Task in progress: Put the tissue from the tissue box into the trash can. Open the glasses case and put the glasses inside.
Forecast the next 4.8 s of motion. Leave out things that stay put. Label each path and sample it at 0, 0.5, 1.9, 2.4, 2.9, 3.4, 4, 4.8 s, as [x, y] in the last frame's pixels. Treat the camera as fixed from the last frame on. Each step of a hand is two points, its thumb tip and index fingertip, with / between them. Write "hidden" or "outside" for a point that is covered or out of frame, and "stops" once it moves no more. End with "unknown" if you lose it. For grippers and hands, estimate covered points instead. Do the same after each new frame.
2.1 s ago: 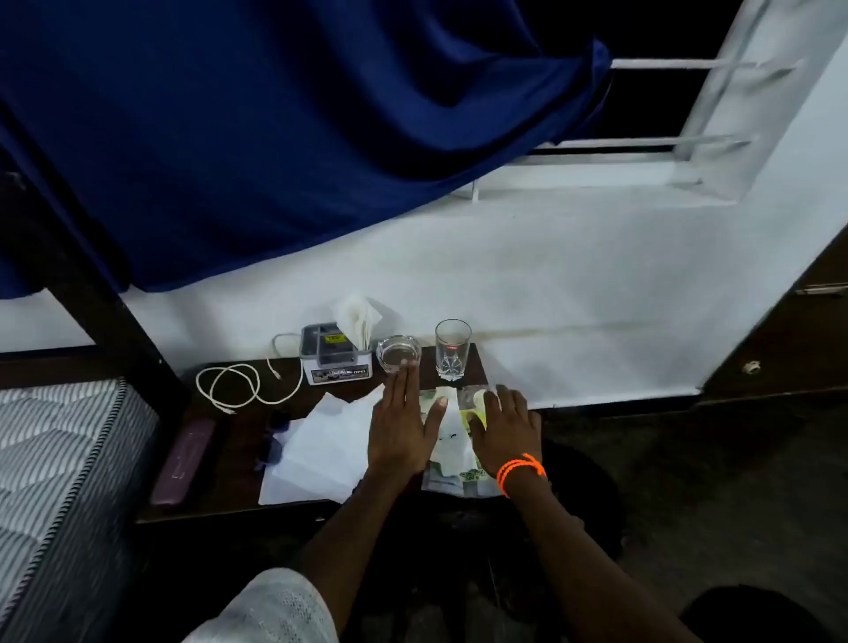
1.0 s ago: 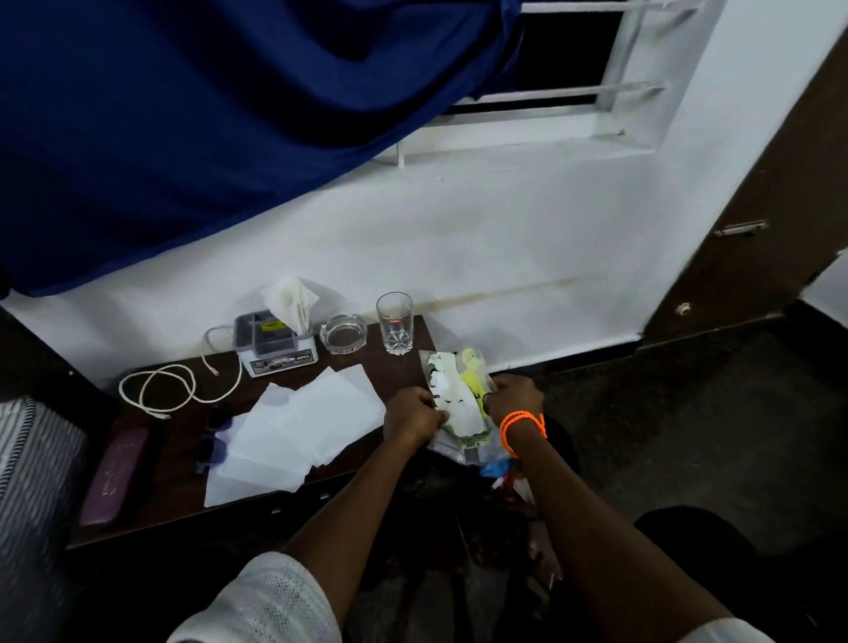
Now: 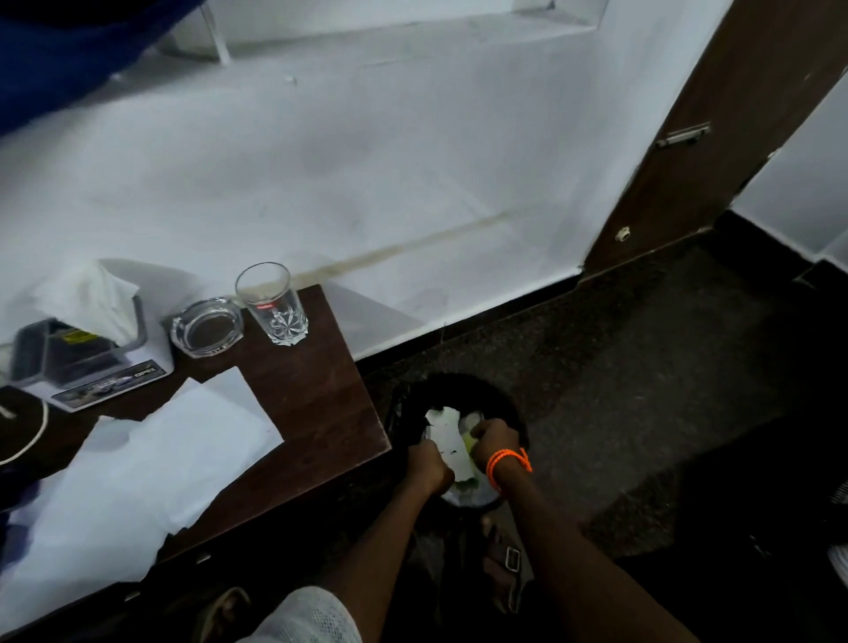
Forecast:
left hand: [443, 462]/[440, 459] [446, 429]/[447, 427] outside outside outside outside unknown
right hand: [479, 447]/[476, 436] [469, 416]/[476, 403] outside outside outside outside unknown

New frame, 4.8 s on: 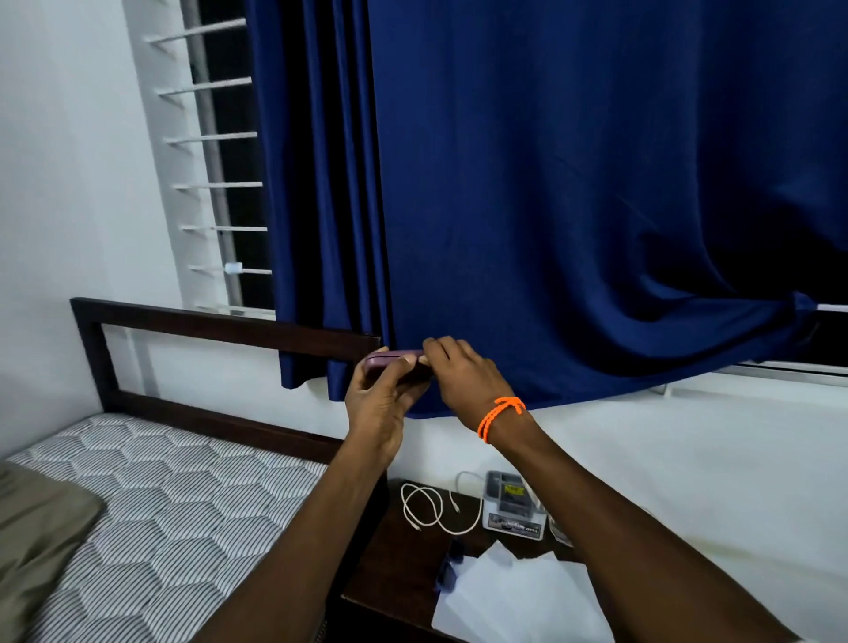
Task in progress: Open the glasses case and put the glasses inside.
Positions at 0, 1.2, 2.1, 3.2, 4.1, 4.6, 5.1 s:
purple glasses case: [401, 361] [417, 378] [404, 432] [403, 479] [412, 439] [427, 420] [429, 422]
blue-tinted sunglasses: [448, 567] [448, 567] [448, 567] [442, 570] [463, 422] [434, 430] [433, 436]
left hand: [416, 364]/[397, 350] [420, 398]/[393, 358] [403, 467]/[384, 427] [404, 512]/[384, 473] [418, 473]/[390, 429] [441, 456]/[412, 408] [444, 459]/[416, 409]
right hand: [444, 370]/[427, 345] [446, 342]/[447, 360] [459, 426]/[448, 432] [448, 557]/[439, 556] [471, 422]/[464, 415] [445, 435]/[441, 426] [451, 446]/[453, 426]

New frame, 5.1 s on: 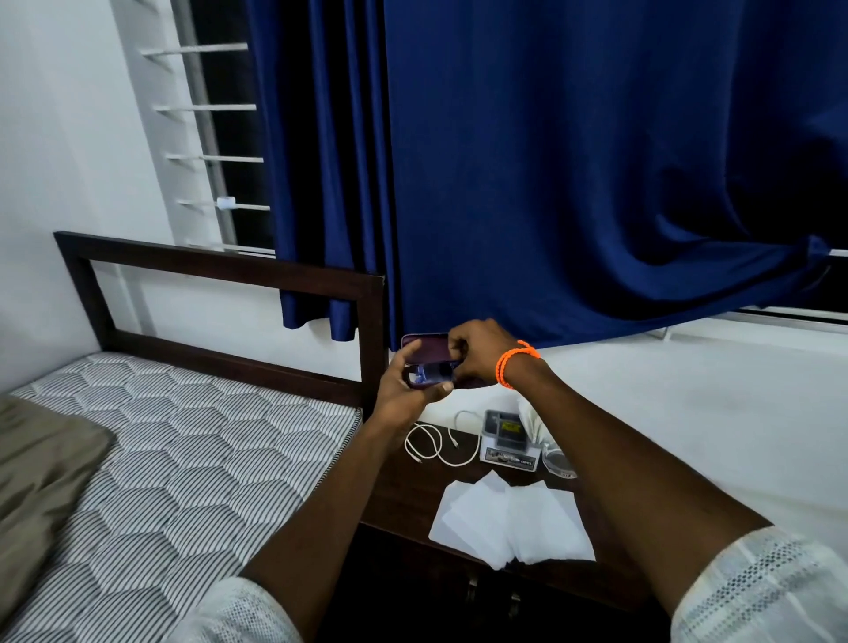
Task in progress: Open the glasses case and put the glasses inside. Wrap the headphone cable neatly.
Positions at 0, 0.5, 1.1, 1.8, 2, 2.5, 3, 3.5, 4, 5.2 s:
purple glasses case: [437, 358] [442, 358] [443, 350] [440, 358] [441, 360] [443, 362] [441, 367] [427, 384] [405, 431] [401, 466]
left hand: [451, 393]/[423, 346] [449, 392]/[420, 362] [441, 381]/[406, 346] [430, 364]/[414, 348] [426, 361]/[416, 350] [431, 367]/[419, 353] [430, 375]/[416, 360] [427, 404]/[408, 382] [409, 457]/[386, 441] [411, 467]/[390, 452]
right hand: [458, 381]/[461, 363] [459, 372]/[456, 363] [471, 312]/[468, 333] [460, 345]/[466, 350] [462, 348]/[469, 351] [465, 352]/[473, 353] [464, 358]/[470, 358] [455, 371]/[467, 370] [422, 431]/[428, 422] [452, 460]/[446, 458]

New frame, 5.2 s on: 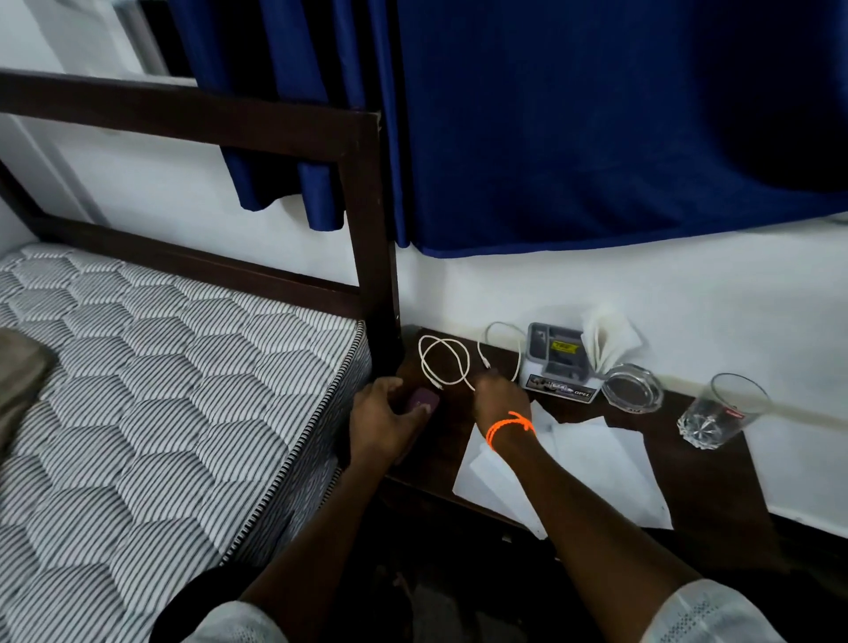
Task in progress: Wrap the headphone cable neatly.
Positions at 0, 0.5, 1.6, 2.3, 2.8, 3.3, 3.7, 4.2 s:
purple glasses case: [416, 408] hidden outside stops
white cable: [460, 361] [457, 359] [655, 6] outside outside outside outside outside
left hand: [430, 407]/[402, 384] [453, 390]/[444, 371] [595, 76]/[578, 72] outside outside outside outside outside
right hand: [485, 393]/[476, 388] [507, 384]/[498, 384] [763, 25]/[730, 44] outside outside outside outside outside

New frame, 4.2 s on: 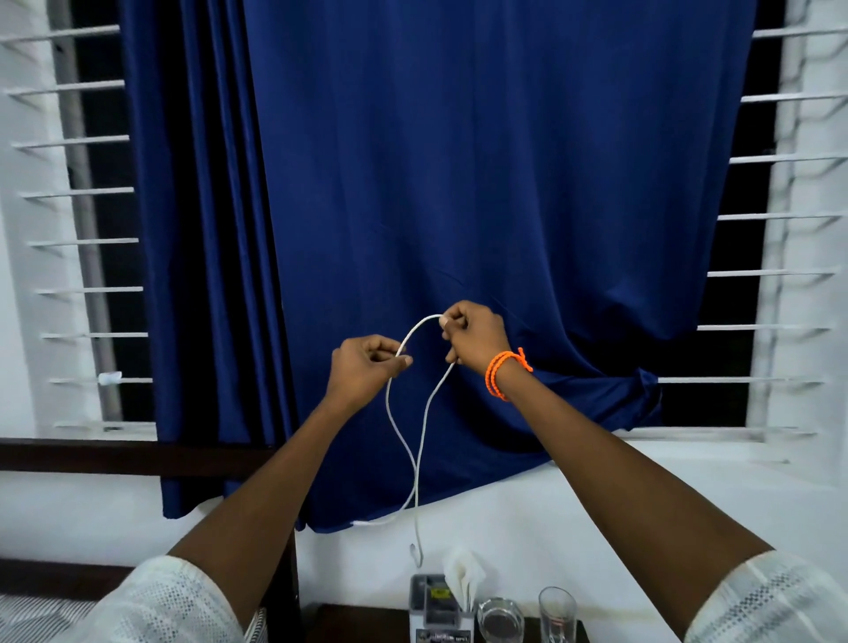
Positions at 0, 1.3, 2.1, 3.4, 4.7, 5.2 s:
white cable: [435, 318] [436, 395] [433, 411] [430, 423] [430, 419] [436, 360]
left hand: [410, 359]/[404, 355] [415, 345]/[417, 345] [401, 352]/[402, 353] [392, 356]/[407, 367] [383, 351]/[371, 319] [381, 391]/[391, 365]
right hand: [445, 320]/[444, 327] [427, 357]/[429, 353] [439, 340]/[437, 343] [430, 356]/[429, 360] [387, 393]/[389, 396] [409, 350]/[402, 349]

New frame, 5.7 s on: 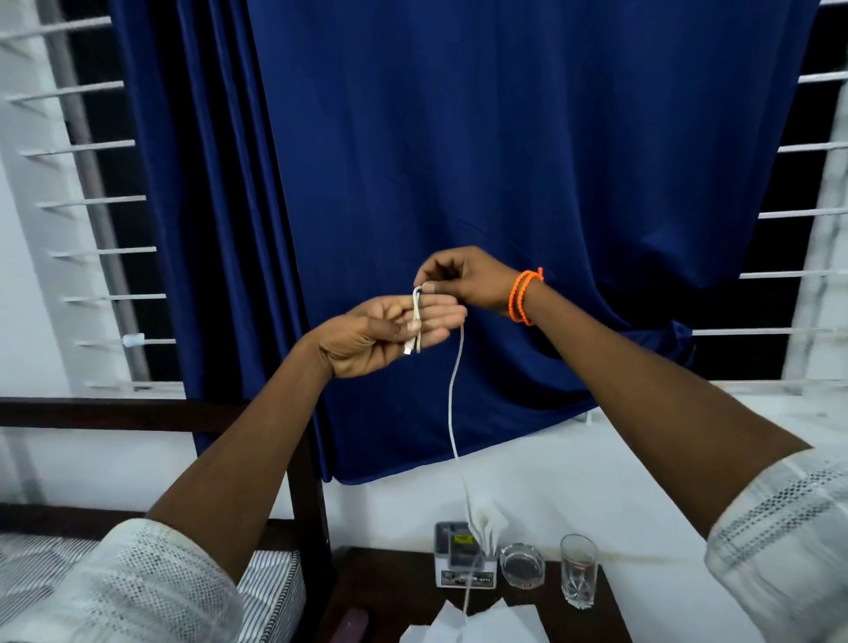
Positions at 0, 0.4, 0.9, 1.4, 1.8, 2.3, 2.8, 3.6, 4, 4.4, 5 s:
white cable: [424, 325] [412, 309] [396, 318] [415, 326] [406, 325] [408, 332] [407, 307] [396, 331] [415, 349] [407, 329] [402, 310]
left hand: [423, 336]/[454, 309] [408, 289]/[415, 267] [386, 304]/[373, 285] [417, 326]/[437, 328] [416, 298]/[448, 316] [418, 318]/[445, 331] [413, 286]/[440, 285] [402, 318]/[415, 324] [426, 317]/[455, 352] [420, 297]/[448, 317] [415, 280]/[425, 307]
right hand: [429, 289]/[422, 287] [407, 324]/[403, 326] [421, 319]/[424, 322] [425, 297]/[419, 292] [417, 295]/[407, 297] [418, 299]/[414, 309] [416, 314]/[414, 333] [424, 318]/[421, 313] [434, 295]/[427, 291] [431, 324]/[413, 322] [405, 334]/[407, 347]

